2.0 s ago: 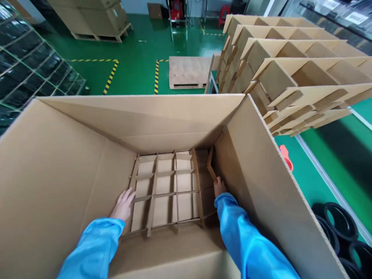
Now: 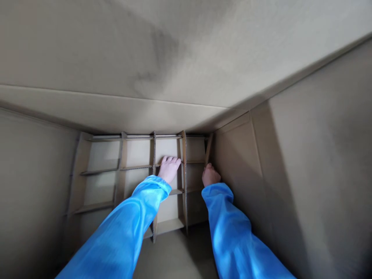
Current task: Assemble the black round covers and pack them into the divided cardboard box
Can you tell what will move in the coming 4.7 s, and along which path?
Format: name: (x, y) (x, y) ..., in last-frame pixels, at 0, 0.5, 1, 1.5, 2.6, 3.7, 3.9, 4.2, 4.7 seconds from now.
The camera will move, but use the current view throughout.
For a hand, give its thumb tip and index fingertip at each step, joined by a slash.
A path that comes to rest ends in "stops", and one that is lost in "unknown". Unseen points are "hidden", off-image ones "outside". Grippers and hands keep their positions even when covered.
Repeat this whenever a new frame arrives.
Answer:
left hand: (175, 164)/(181, 163) (171, 154)/(177, 141) (172, 153)/(176, 143) (174, 155)/(176, 141) (188, 176)/(191, 163) (190, 179)/(191, 164) (179, 191)/(183, 174) (165, 234)/(173, 223) outside
right hand: (205, 169)/(207, 169) (207, 153)/(211, 142) (202, 152)/(208, 142) (180, 157)/(186, 145) (209, 167)/(211, 157) (215, 168)/(215, 158) (218, 172)/(211, 166) (238, 260)/(224, 239) outside

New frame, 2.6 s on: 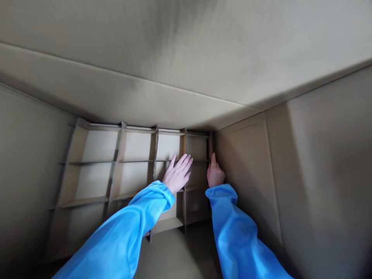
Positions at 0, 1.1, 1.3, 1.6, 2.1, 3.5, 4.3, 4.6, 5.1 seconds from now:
cardboard divider grid: (138, 177) (137, 178) (147, 185) stops
black round cover with collar: hidden hidden hidden hidden hidden outside hidden hidden (187, 156)
left hand: (190, 173)/(194, 160) (193, 177)/(194, 161) (182, 188)/(187, 171) (167, 232)/(174, 221) outside outside unknown
right hand: (211, 166)/(214, 155) (218, 167)/(218, 157) (223, 171)/(216, 164) (251, 259)/(235, 238) outside outside outside unknown

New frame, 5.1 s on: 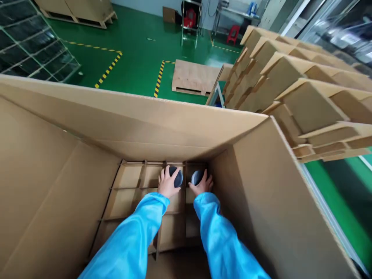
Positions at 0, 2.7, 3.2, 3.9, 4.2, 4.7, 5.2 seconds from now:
black round cover with collar: (198, 178) hidden hidden (202, 210) stops
left hand: (176, 189)/(178, 169) outside unknown
right hand: (189, 185)/(205, 172) outside unknown

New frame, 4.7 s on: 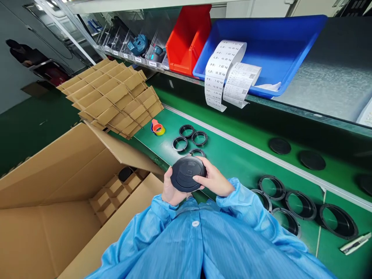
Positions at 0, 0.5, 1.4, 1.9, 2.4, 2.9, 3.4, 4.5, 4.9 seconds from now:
black round louvered cover: (188, 174) (187, 176) (187, 177) (186, 180) (187, 190) (178, 187) (179, 184) (185, 168) (194, 156)
left hand: (173, 167)/(189, 163) (174, 170)/(190, 166) (171, 170)/(195, 168) (178, 172)/(195, 168) (174, 179)/(196, 181) (164, 179)/(182, 177) (166, 175)/(182, 173) (180, 160)/(189, 162) (169, 172)/(173, 174)
right hand: (192, 177)/(192, 158) (188, 173)/(191, 163) (185, 177)/(194, 164) (178, 188)/(181, 164) (192, 166)/(189, 168) (190, 184)/(182, 178) (188, 175)/(179, 177) (180, 176)/(183, 155) (185, 161)/(191, 147)

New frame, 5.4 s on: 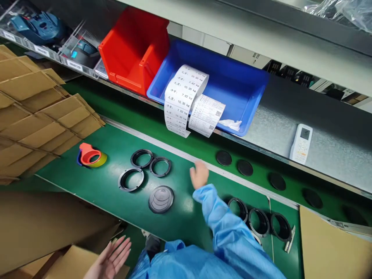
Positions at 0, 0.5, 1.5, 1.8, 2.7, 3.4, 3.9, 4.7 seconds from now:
black round louvered cover: (224, 158) (212, 155) (149, 237) (148, 247) (144, 249) (160, 168) (162, 171) (168, 170)
black round louvered cover: (245, 167) (245, 167) (245, 167) (245, 167) (245, 167) (245, 167) (245, 167) (211, 155)
left hand: (120, 247)/(123, 237) (132, 238)/(130, 227) (114, 259)/(143, 225) (107, 266)/(146, 232) (127, 243)/(152, 231) (82, 272)/(95, 258) (101, 255)/(104, 245) (133, 230)/(132, 221)
right hand: (192, 168)/(194, 164) (213, 155)/(215, 161) (139, 258)/(151, 229) (167, 241)/(156, 230) outside/(138, 254) (152, 180)/(158, 159) (152, 173)/(157, 159) (216, 154)/(215, 158)

